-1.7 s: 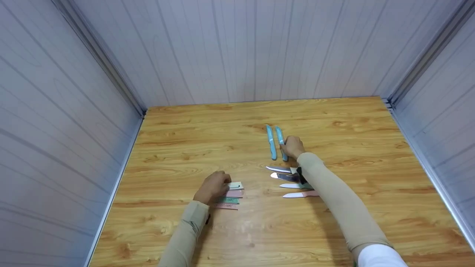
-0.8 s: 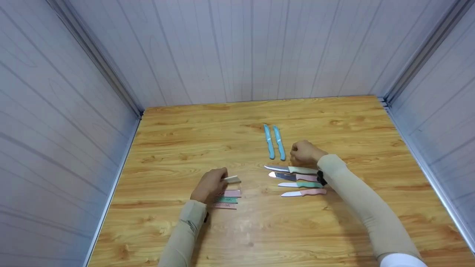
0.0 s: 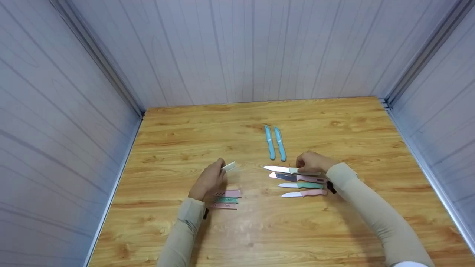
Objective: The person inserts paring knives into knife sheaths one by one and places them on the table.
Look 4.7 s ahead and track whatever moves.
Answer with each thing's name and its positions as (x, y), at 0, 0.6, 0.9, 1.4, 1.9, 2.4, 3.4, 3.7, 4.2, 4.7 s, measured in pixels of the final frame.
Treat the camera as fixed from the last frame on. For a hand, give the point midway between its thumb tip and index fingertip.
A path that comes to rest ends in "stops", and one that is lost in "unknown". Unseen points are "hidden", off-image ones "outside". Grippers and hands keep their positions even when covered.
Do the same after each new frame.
cream-handled paring knife: (291, 170) (291, 170) (292, 170) (290, 161) (287, 158) (283, 160) (283, 160) (283, 161) (282, 164) (283, 166)
cream knife sheath: (225, 169) (225, 170) (226, 170) (229, 167) (236, 164) (242, 164) (242, 163) (242, 164) (243, 167) (248, 169)
left hand: (223, 168) (224, 168) (225, 169) (229, 166) (234, 164) (240, 165) (239, 164) (239, 164) (242, 168) (246, 169)
right hand: (296, 169) (295, 169) (293, 167) (291, 161) (289, 157) (284, 158) (285, 158) (284, 159) (284, 163) (284, 165)

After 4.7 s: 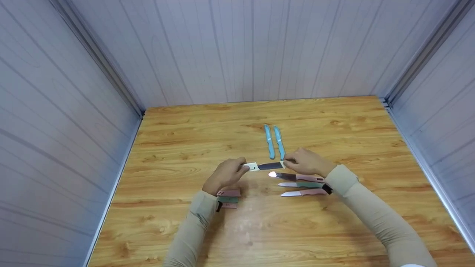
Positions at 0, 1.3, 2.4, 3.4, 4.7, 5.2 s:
cream knife sheath: (247, 168) (251, 169) (252, 169) (256, 168) stops
left hand: (246, 168) (250, 168) (251, 168) (255, 168) stops

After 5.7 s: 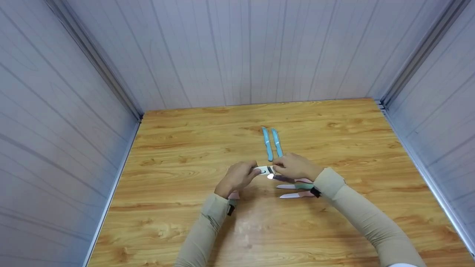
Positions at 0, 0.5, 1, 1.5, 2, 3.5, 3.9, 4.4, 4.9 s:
cream-handled paring knife: (273, 170) (273, 171) (273, 170) (282, 156) (292, 145) (287, 143) stops
cream knife sheath: (258, 171) (260, 171) (261, 170) (264, 154) (279, 136) (283, 132) stops
wide pink knife sheath: (232, 196) (232, 196) (232, 196) (232, 196) (232, 196) (232, 196) (232, 196) (227, 187) (226, 186)
left hand: (257, 171) (259, 172) (259, 171) (241, 165) (230, 181) (227, 193) (226, 190) (227, 183) (227, 181)
right hand: (274, 168) (274, 170) (274, 168) (285, 156) (292, 148) (285, 145) (287, 145) (296, 159) (295, 173)

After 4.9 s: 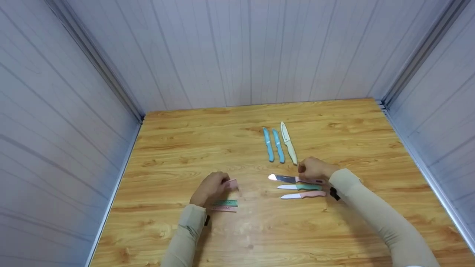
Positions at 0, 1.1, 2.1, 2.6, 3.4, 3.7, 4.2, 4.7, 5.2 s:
pink-handled knife with wide steel blade: (295, 179) (295, 176) (287, 161) (284, 162) (281, 162) (281, 162) (282, 163) (282, 165) (283, 168)
wide pink knife sheath: (226, 185) (231, 176) (238, 168) (240, 165) (243, 166) (244, 166) (244, 166) (245, 166) (245, 170)
left hand: (228, 182) (230, 173) (237, 168) (239, 167) (242, 168) (242, 167) (243, 166) (242, 167) (243, 171)
right hand: (296, 173) (295, 175) (287, 162) (284, 162) (283, 162) (282, 163) (284, 163) (282, 165) (282, 167)

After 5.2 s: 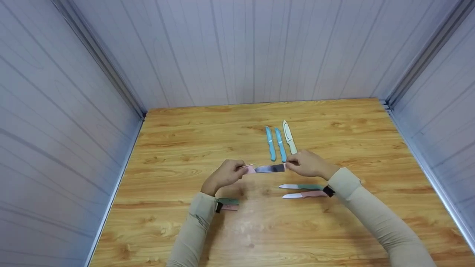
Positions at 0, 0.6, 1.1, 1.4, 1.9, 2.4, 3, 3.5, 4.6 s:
wide pink knife sheath: (247, 170) (250, 171) (251, 171) (253, 172) (254, 172) (255, 172) (257, 173) stops
left hand: (245, 170) (248, 171) (250, 171) (251, 172) (252, 172) (252, 173) (254, 172) stops

